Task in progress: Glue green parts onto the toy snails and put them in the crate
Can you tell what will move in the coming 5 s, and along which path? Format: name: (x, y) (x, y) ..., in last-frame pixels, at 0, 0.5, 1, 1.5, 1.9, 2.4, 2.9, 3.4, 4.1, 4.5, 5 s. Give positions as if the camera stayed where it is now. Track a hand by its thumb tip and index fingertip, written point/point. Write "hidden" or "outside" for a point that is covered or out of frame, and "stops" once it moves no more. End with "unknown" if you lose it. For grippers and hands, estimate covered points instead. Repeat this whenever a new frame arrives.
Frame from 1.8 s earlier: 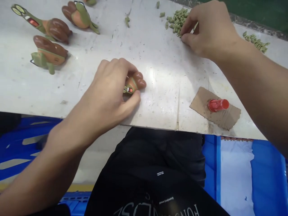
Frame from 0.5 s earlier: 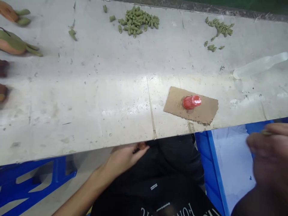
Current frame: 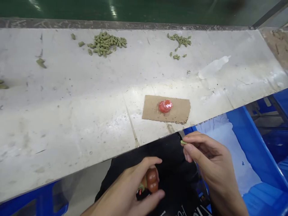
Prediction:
brown and green toy snail: (150, 180) (149, 164) (154, 160) (158, 146) (159, 141) (160, 132) (159, 133) (158, 136) (156, 140) (155, 137) (156, 137)
small green plastic part: (184, 143) (169, 155) (171, 154) (181, 122) (171, 103) (171, 102) (174, 104) (167, 122) (162, 128) (159, 124) (160, 125)
left hand: (158, 185)/(163, 163) (166, 152)/(171, 161) (166, 155)/(168, 150) (162, 143)/(167, 129) (166, 139)/(170, 133) (163, 132)/(162, 125) (162, 131)/(163, 127) (161, 137)/(167, 125) (163, 142)/(169, 129) (154, 139)/(160, 129) (156, 135)/(158, 130)
right hand: (184, 143)/(182, 143) (169, 158)/(170, 162) (169, 157)/(168, 150) (181, 123)/(179, 120) (177, 102)/(169, 105) (175, 103)/(168, 108) (177, 104)/(171, 106) (166, 121)/(166, 119) (164, 127)/(160, 126) (176, 89)/(170, 87) (173, 54)/(167, 54)

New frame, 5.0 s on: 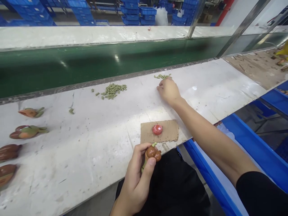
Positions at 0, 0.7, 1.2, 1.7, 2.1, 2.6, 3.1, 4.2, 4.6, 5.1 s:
brown and green toy snail: (152, 155) (138, 151) (146, 156) (146, 158) (149, 156) (149, 156) (146, 154) (147, 155) (150, 157) (155, 164)
small green plastic part: (154, 145) (137, 137) (146, 142) (146, 145) (149, 143) (150, 143) (146, 142) (149, 145) (153, 148) (156, 154)
small green plastic part: hidden (161, 139) (163, 150) (165, 130) (158, 125) (160, 127) (164, 135) (159, 148) (159, 150) (163, 156)
left hand: (151, 153)/(154, 150) (152, 144)/(143, 143) (160, 149)/(152, 149) (154, 151)/(148, 151) (155, 150)/(151, 150) (154, 152)/(152, 151) (153, 153)/(154, 152) (157, 157)/(159, 151) (158, 159)/(160, 152) (162, 166)/(163, 162)
right hand: (161, 87)/(157, 88) (157, 140)/(160, 139) (160, 153)/(161, 148) (166, 132)/(163, 133) (162, 126)/(159, 130) (163, 128)/(160, 133) (164, 133)/(163, 135) (159, 146)/(158, 146) (160, 148)/(157, 151) (167, 158)/(160, 158)

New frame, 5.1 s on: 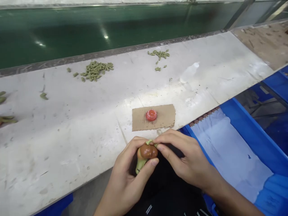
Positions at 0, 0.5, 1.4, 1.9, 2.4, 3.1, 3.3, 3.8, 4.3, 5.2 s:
brown and green toy snail: (146, 154) (176, 161) (197, 133) stops
brown and green toy snail: outside outside outside outside outside (73, 170) (75, 169) (110, 156) (111, 164) (137, 159)
small green plastic part: hidden hidden hidden hidden hidden hidden hidden hidden (126, 148) (150, 149)
left hand: (155, 154)/(156, 150) (184, 161)/(181, 148) (178, 143)/(172, 138) (81, 166)/(89, 163) (15, 164)/outside (77, 169)/(67, 176) (87, 161)/(92, 150) (108, 157)/(113, 137) (125, 158)/(124, 147) (150, 152)/(151, 151)
right hand: (160, 146)/(152, 147) (184, 162)/(174, 156) (192, 129)/(194, 128) unknown

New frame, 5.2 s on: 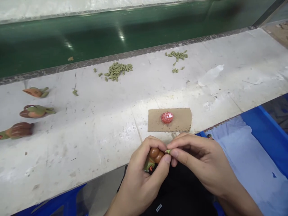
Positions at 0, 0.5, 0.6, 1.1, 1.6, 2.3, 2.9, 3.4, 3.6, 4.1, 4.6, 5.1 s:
brown and green toy snail: (153, 158) (156, 146) (159, 145) (160, 142) (158, 147) (161, 148) (162, 147) (157, 145) (158, 148) (158, 150) (155, 149) (158, 148)
small green plastic part: (168, 151) (170, 112) (168, 113) (170, 114) (175, 119) (169, 136) (167, 138) (159, 133) (161, 135) (163, 136) (160, 135) (156, 134)
small green plastic part: hidden hidden hidden hidden hidden hidden hidden hidden hidden hidden (175, 93) (177, 138)
left hand: (166, 153)/(168, 153) (161, 144)/(163, 137) (162, 143)/(166, 135) (165, 138)/(167, 138) (161, 145)/(164, 135) (166, 149)/(169, 137) (166, 149)/(172, 138) (157, 142)/(156, 138) (159, 144)/(157, 138) (161, 147)/(160, 140) (159, 145)/(157, 139) (171, 148)/(167, 140)
right hand: (169, 147)/(166, 150) (176, 111)/(169, 115) (174, 112)/(168, 118) (177, 114)/(171, 120) (176, 117)/(172, 120) (169, 132)/(167, 134) (166, 135)/(164, 137) (181, 80)/(174, 76) (178, 71)/(171, 69) (180, 79)/(174, 78) (174, 92)/(174, 94) (178, 137)/(174, 134)

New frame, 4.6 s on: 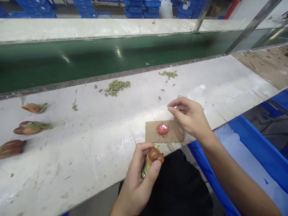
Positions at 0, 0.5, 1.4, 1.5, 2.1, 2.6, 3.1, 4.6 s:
brown and green toy snail: (153, 159) (155, 159) (153, 157) (154, 156) (156, 154) (155, 155) (147, 156) (158, 151)
small green plastic part: (157, 146) (153, 145) (152, 147) (152, 146) (155, 145) (155, 144) (143, 143) (158, 139)
small green plastic part: (169, 107) (172, 147) (165, 124) (163, 125) (166, 125) (165, 127) (170, 128) (167, 143)
left hand: (156, 156)/(154, 150) (167, 158)/(163, 150) (158, 152)/(158, 152) (158, 152)/(158, 151) (158, 152)/(161, 148) (158, 151)/(161, 147) (155, 153)/(153, 147) (167, 153)/(168, 148)
right hand: (168, 106)/(168, 108) (173, 146)/(169, 145) (168, 125)/(165, 129) (167, 125)/(164, 129) (169, 126)/(165, 132) (169, 126)/(165, 132) (173, 127)/(169, 129) (169, 141)/(168, 141)

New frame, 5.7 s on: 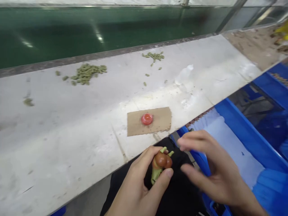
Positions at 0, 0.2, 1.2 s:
brown and green toy snail: (161, 164) (170, 170) (197, 129)
left hand: (171, 164)/(171, 158) (178, 166)/(179, 162) (167, 157)/(163, 149)
right hand: (180, 162)/(171, 149) (179, 176)/(163, 167) (193, 125)/(195, 123)

